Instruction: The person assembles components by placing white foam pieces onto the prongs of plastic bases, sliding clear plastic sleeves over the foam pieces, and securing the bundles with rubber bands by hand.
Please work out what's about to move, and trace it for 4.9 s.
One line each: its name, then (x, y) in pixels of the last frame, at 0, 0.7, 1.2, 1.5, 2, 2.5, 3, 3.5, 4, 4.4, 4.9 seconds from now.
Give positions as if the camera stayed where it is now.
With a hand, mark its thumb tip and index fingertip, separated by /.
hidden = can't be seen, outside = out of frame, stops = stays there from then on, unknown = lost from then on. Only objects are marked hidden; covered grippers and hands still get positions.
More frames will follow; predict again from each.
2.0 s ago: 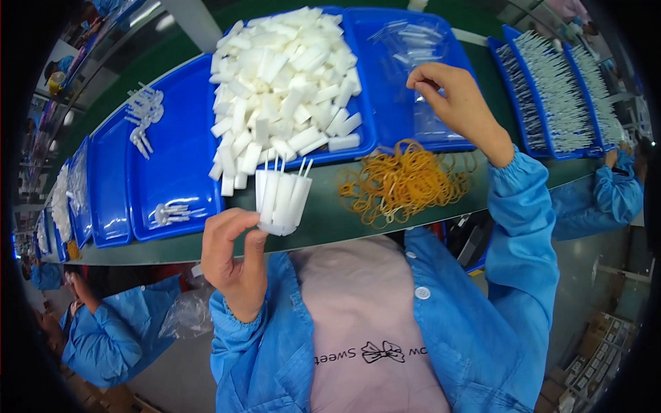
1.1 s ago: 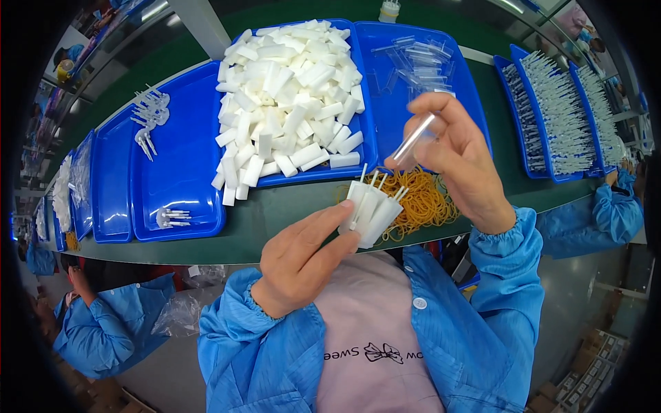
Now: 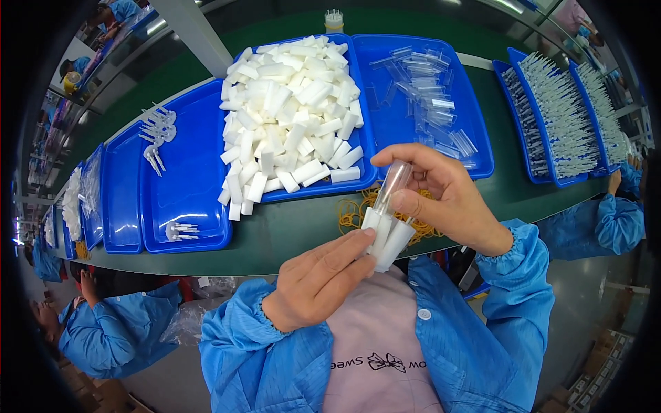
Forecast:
pronged plastic base with white foam pieces: (385, 237) (393, 246) (397, 246) (395, 245) (393, 256) (394, 258) (398, 231) (377, 213) (362, 199) (361, 205) (372, 217)
clear plastic sleeve: (393, 188) (411, 200) (411, 208) (416, 213) (406, 236) (402, 256) (409, 233) (388, 210) (371, 201) (373, 205) (381, 218)
clear plastic sleeve: hidden hidden hidden hidden hidden hidden hidden hidden hidden (401, 148) (419, 175)
left hand: (361, 269)/(363, 256) (366, 271)/(365, 261) (368, 271)/(370, 264) (364, 274)/(374, 264) (364, 292)/(377, 285) (367, 292)/(381, 293) (370, 254)/(363, 229) (355, 240)/(348, 223) (343, 221)/(336, 206) (341, 228)/(339, 212) (353, 247)/(356, 233)
right hand: (392, 203)/(379, 163) (409, 218)/(400, 190) (409, 228)/(402, 200) (425, 209)/(409, 188) (412, 233)/(411, 218) (407, 248)/(403, 232) (425, 220)/(422, 204) (431, 186)/(426, 159) (416, 144)/(427, 138) (406, 142)/(401, 130) (425, 145)/(430, 161)

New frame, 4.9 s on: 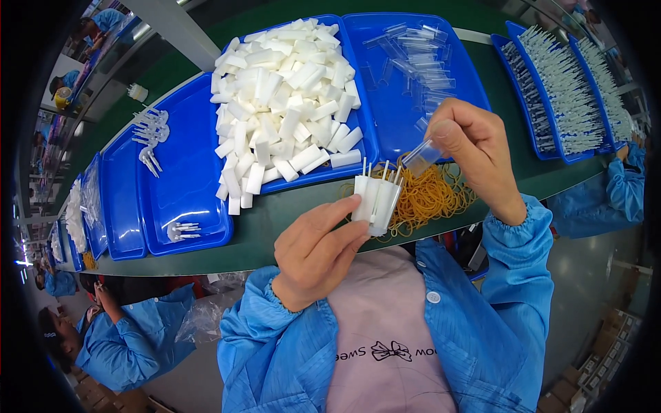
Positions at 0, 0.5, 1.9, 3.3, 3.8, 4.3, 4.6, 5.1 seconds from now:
pronged plastic base with white foam pieces: (375, 203) (387, 214) (399, 245) (396, 218) (395, 220) (371, 194) (365, 192) (384, 208)
clear plastic sleeve: (385, 204) (398, 215) (413, 248) hidden hidden hidden hidden hidden
clear plastic sleeve: (422, 157) (414, 156) (410, 218) (405, 230) (402, 232) (380, 195) (378, 192) hidden
clear plastic sleeve: hidden hidden hidden hidden hidden hidden (437, 103) (439, 157)
left hand: (358, 236)/(360, 222) (363, 249)/(370, 234) (378, 273)/(370, 279) (376, 244)/(362, 227) (367, 235)/(364, 209) (350, 216)/(344, 203) (348, 217)/(343, 205) (363, 236)/(362, 222)
right hand: (427, 125)/(433, 141) (409, 118)/(424, 147) (390, 199)/(425, 197) (402, 216)/(426, 213) (404, 211)/(417, 207) (444, 98)/(445, 93) (439, 109)/(437, 91) (448, 154)/(439, 118)

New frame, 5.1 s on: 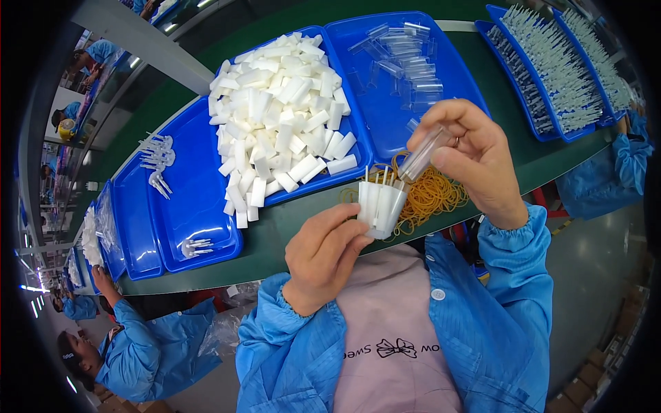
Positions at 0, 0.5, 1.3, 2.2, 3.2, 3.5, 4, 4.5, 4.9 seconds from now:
pronged plastic base with white foam pieces: (380, 209) (380, 215) (400, 224) (408, 234) (402, 214) (364, 188) (367, 186) (394, 208) (400, 212)
clear plastic sleeve: (424, 153) (427, 142) (425, 183) (427, 222) (417, 217) (370, 188) (376, 187) hidden hidden
clear plastic sleeve: hidden hidden hidden hidden hidden hidden (443, 106) (431, 136) (424, 146)
left hand: (364, 237)/(359, 224) (365, 247)/(360, 234) (378, 254)/(380, 246) (383, 266)/(389, 254) (383, 239)/(365, 214) (346, 214)/(335, 200) (352, 215)/(340, 200) (371, 239)/(372, 227) (374, 243)/(376, 231)
right hand: (433, 149)/(420, 114) (432, 136)/(420, 89) (424, 190)/(402, 130) (422, 239)/(401, 189) (411, 227)/(412, 167) (455, 108)/(455, 99) (446, 115)/(442, 99) (447, 127)/(427, 107) (441, 143)/(419, 109)

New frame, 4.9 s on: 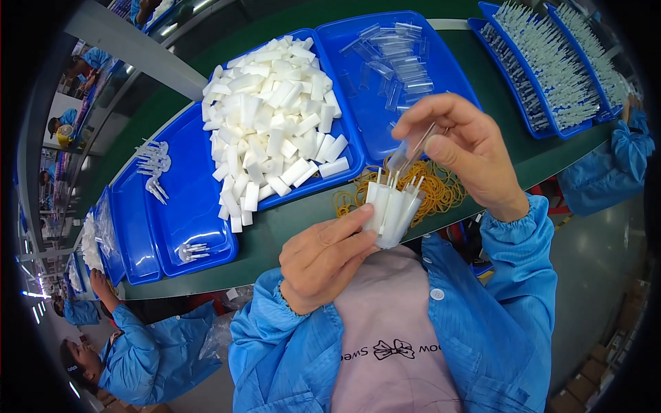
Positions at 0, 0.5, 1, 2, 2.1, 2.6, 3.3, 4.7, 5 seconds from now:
pronged plastic base with white foam pieces: (391, 214) (398, 222) (403, 227) (408, 237) (407, 236) (405, 234) (403, 207) (357, 198) (365, 204)
clear plastic sleeve: (412, 148) (417, 171) (436, 192) (433, 218) (434, 217) (418, 239) (413, 217) hidden hidden
clear plastic sleeve: hidden hidden hidden hidden hidden hidden hidden (420, 131) (424, 172)
left hand: (366, 246)/(367, 233) (366, 255)/(372, 239) (371, 260)/(380, 251) (372, 272)/(384, 257) (372, 272)/(383, 255) (370, 270)/(385, 246) (395, 250)/(365, 194) (344, 225)/(328, 188) (353, 234)/(343, 199)
right hand: (429, 144)/(406, 110) (426, 169)/(399, 147) (447, 205)/(433, 169) (441, 241)/(429, 203) (441, 238)/(430, 201) (423, 250)/(426, 218) (426, 227)/(429, 190) (421, 143)/(413, 112) (429, 183)/(428, 144)

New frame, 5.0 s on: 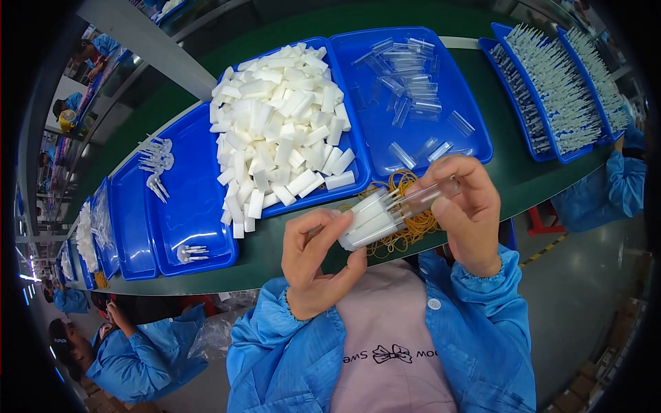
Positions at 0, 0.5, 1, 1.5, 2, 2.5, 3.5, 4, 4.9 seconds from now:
pronged plastic base with white foam pieces: (370, 221) (372, 223) (375, 239) (369, 234) (383, 245) (376, 235) (331, 200) (307, 212) (368, 210)
clear plastic sleeve: (431, 194) (415, 201) (416, 216) (402, 227) (406, 257) (382, 245) hidden hidden hidden
yellow rubber band: hidden hidden hidden hidden hidden hidden hidden (405, 154) (378, 209)
left hand: (356, 249)/(350, 216) (359, 251)/(352, 223) (363, 266)/(364, 242) (358, 261)/(355, 233) (364, 273)/(358, 248) (381, 259)/(363, 180) (340, 193)/(367, 167) (323, 210)/(329, 181) (385, 230)/(383, 202)
right hand: (434, 205)/(436, 168) (422, 214)/(425, 178) (422, 231)/(431, 184) (417, 236)/(422, 197) (426, 264)/(433, 233) (411, 242)/(403, 219) (388, 203)/(371, 159) (405, 147)/(410, 144) (370, 265)/(360, 258)

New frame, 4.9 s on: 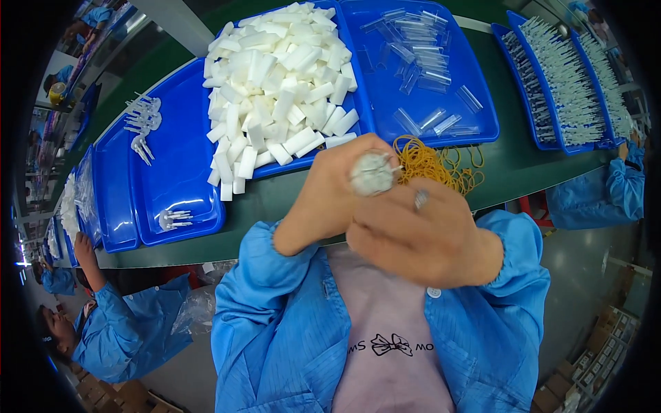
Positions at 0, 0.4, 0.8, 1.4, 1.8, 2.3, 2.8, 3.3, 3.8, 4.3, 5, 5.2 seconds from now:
pronged plastic base with white foam pieces: (372, 173) (361, 166) (315, 168) (391, 207) (392, 175) (381, 167) (472, 48) outside outside (337, 1) stops
yellow rubber band: (388, 170) (379, 164) (320, 175) (359, 166) (382, 162) (368, 157) (417, 55) hidden hidden hidden hidden hidden
white pronged plastic base: hidden hidden hidden hidden hidden hidden hidden hidden hidden hidden (370, 156) (347, 167)
left hand: (389, 197)/(390, 166) (393, 191)/(382, 152) (249, 150)/(323, 132) (367, 192)/(380, 117) (375, 168)/(357, 112) (373, 172)/(308, 96) (358, 210)/(343, 165) (384, 207)/(377, 162) (395, 200)/(387, 153) (388, 197)/(382, 147) (350, 183)/(373, 159) (340, 190)/(348, 174)
right hand: (376, 233)/(367, 224) (379, 232)/(380, 222) (449, 224)/(414, 179) (374, 216)/(366, 185) (391, 200)/(384, 146) (399, 183)/(384, 110) (455, 62)/(431, 33) outside outside (396, 18)/(394, 15) (401, 167)/(390, 145) (400, 177)/(392, 164)

